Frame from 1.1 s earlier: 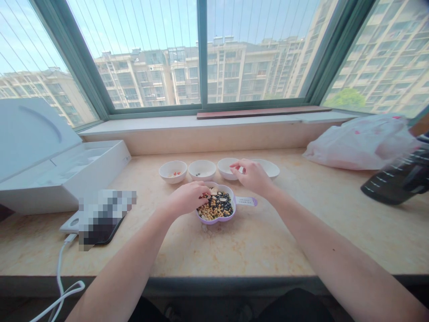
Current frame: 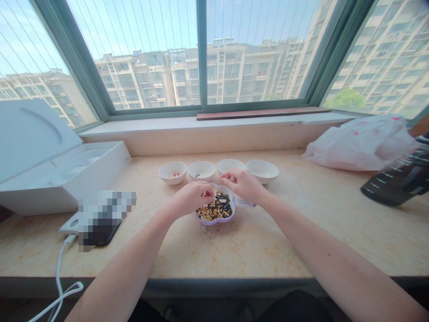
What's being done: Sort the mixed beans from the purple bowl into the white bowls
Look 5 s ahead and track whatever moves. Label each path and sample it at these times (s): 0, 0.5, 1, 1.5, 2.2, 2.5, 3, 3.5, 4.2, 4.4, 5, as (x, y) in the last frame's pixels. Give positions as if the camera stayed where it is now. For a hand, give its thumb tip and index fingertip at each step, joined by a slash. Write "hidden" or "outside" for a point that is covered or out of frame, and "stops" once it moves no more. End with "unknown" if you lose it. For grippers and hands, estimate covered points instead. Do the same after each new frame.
small reddish bean: (212, 194) (195, 169) (191, 166) (197, 173) (202, 176) (185, 168) hidden hidden hidden hidden hidden
left hand: (214, 199)/(212, 203) (198, 164)/(196, 170) (191, 162)/(190, 167) (199, 168)/(196, 170) (203, 176)/(203, 178) (186, 167)/(186, 169) (177, 171)/(178, 171) (193, 176)/(197, 176) (197, 178)/(201, 178) stops
right hand: (223, 179)/(221, 182) (222, 181)/(220, 184) (222, 181)/(220, 184) (222, 181)/(219, 184) (222, 181)/(219, 183) (222, 181)/(220, 182) (223, 188)/(221, 191) (229, 201)/(222, 199) (224, 199)/(223, 203) (225, 200)/(223, 203) (226, 197)/(217, 200)

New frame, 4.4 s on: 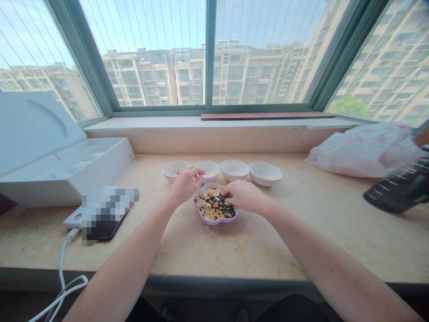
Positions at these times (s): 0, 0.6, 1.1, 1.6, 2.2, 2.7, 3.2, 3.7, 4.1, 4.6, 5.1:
left hand: (202, 178)/(205, 178) (201, 179)/(205, 178) (203, 179)/(206, 179) (204, 180)/(207, 180) (205, 180)/(207, 180) (206, 180)/(207, 180) (207, 180)/(209, 182) (206, 181)/(209, 181) (204, 190)/(212, 193) (201, 192)/(211, 195) (198, 193)/(208, 194)
right hand: (229, 201)/(226, 204) (229, 197)/(220, 200) (231, 201)/(222, 201) (228, 197)/(220, 197) (224, 194)/(219, 193) (223, 192)/(220, 191) (232, 196)/(227, 200) (233, 199)/(225, 200) (235, 200)/(227, 202) (233, 198)/(230, 202) (223, 192)/(219, 190)

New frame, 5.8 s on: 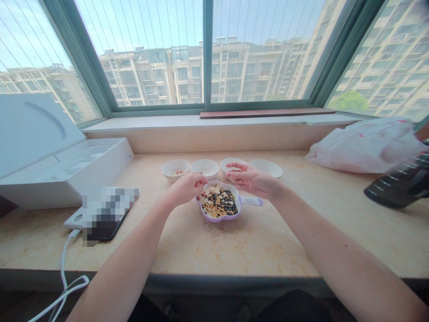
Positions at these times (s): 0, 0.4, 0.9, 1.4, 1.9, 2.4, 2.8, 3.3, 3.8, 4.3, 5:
small black bean: (227, 174) (227, 169) (224, 172) (212, 171) (206, 165) hidden hidden hidden hidden hidden hidden
small reddish bean: hidden hidden hidden hidden hidden hidden hidden hidden hidden (212, 188) (200, 167)
left hand: (201, 186)/(207, 188) (200, 181)/(202, 184) (203, 190)/(203, 196) (194, 192)/(199, 193) (194, 186)/(201, 190) (197, 195)/(198, 202) (200, 196)/(200, 202) (204, 195)/(208, 198) (203, 194)/(205, 197) (212, 190)/(213, 192) (202, 164)/(201, 168)
right hand: (229, 176)/(227, 167) (225, 173)/(226, 170) (224, 173)/(223, 169) (213, 172)/(212, 173) (210, 166)/(206, 168) (218, 172)/(216, 175) (224, 185)/(221, 188) stops

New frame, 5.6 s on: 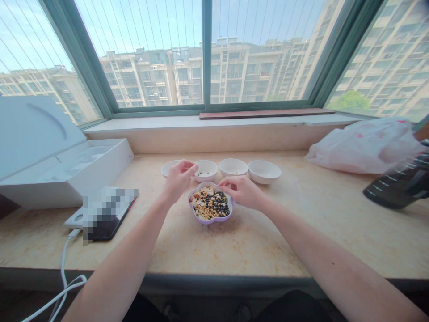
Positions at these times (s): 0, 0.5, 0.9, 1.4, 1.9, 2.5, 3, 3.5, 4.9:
small reddish bean: (196, 167) (197, 175) (179, 166) hidden hidden hidden hidden hidden hidden
left hand: (200, 167)/(197, 170) (197, 175)/(198, 178) (178, 167)/(179, 167) (184, 172)/(187, 169) (203, 182)/(205, 183) (205, 186)/(208, 187) (199, 192)/(208, 192) stops
right hand: (221, 188)/(218, 192) (220, 189)/(218, 193) (220, 189)/(218, 192) (220, 191)/(218, 193) (218, 213)/(211, 214) (229, 197)/(220, 199) (222, 199)/(217, 195) unknown

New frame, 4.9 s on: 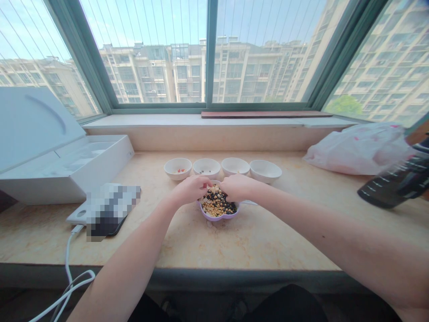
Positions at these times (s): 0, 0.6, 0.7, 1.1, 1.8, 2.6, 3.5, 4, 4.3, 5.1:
small pale bean: hidden (218, 186) (218, 185) (216, 181) (229, 173) (258, 151) (263, 159) (247, 163) (263, 166) hidden
right hand: (229, 200)/(226, 196) (222, 193)/(225, 195) (221, 191)/(224, 192) (216, 185)/(225, 186) (230, 175)/(229, 176) (259, 151)/(261, 153) (263, 160)/(264, 161) (248, 163)/(248, 164) (261, 166)/(264, 167) (274, 171)/(270, 172)

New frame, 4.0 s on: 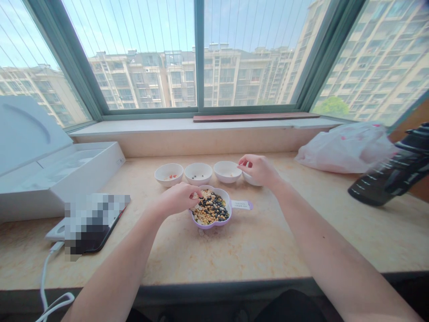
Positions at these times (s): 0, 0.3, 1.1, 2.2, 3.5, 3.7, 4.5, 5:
small pale bean: (239, 166) (255, 168) hidden hidden hidden hidden hidden hidden
left hand: (197, 202)/(201, 203) (197, 201)/(202, 201) (199, 197)/(202, 199) (204, 202)/(213, 202) (70, 199)/(76, 192) (75, 196)/(83, 191) (71, 211)/(75, 203) (100, 244)/(79, 219)
right hand: (239, 166)/(240, 167) (253, 168)/(257, 170) (267, 173)/(262, 174) unknown

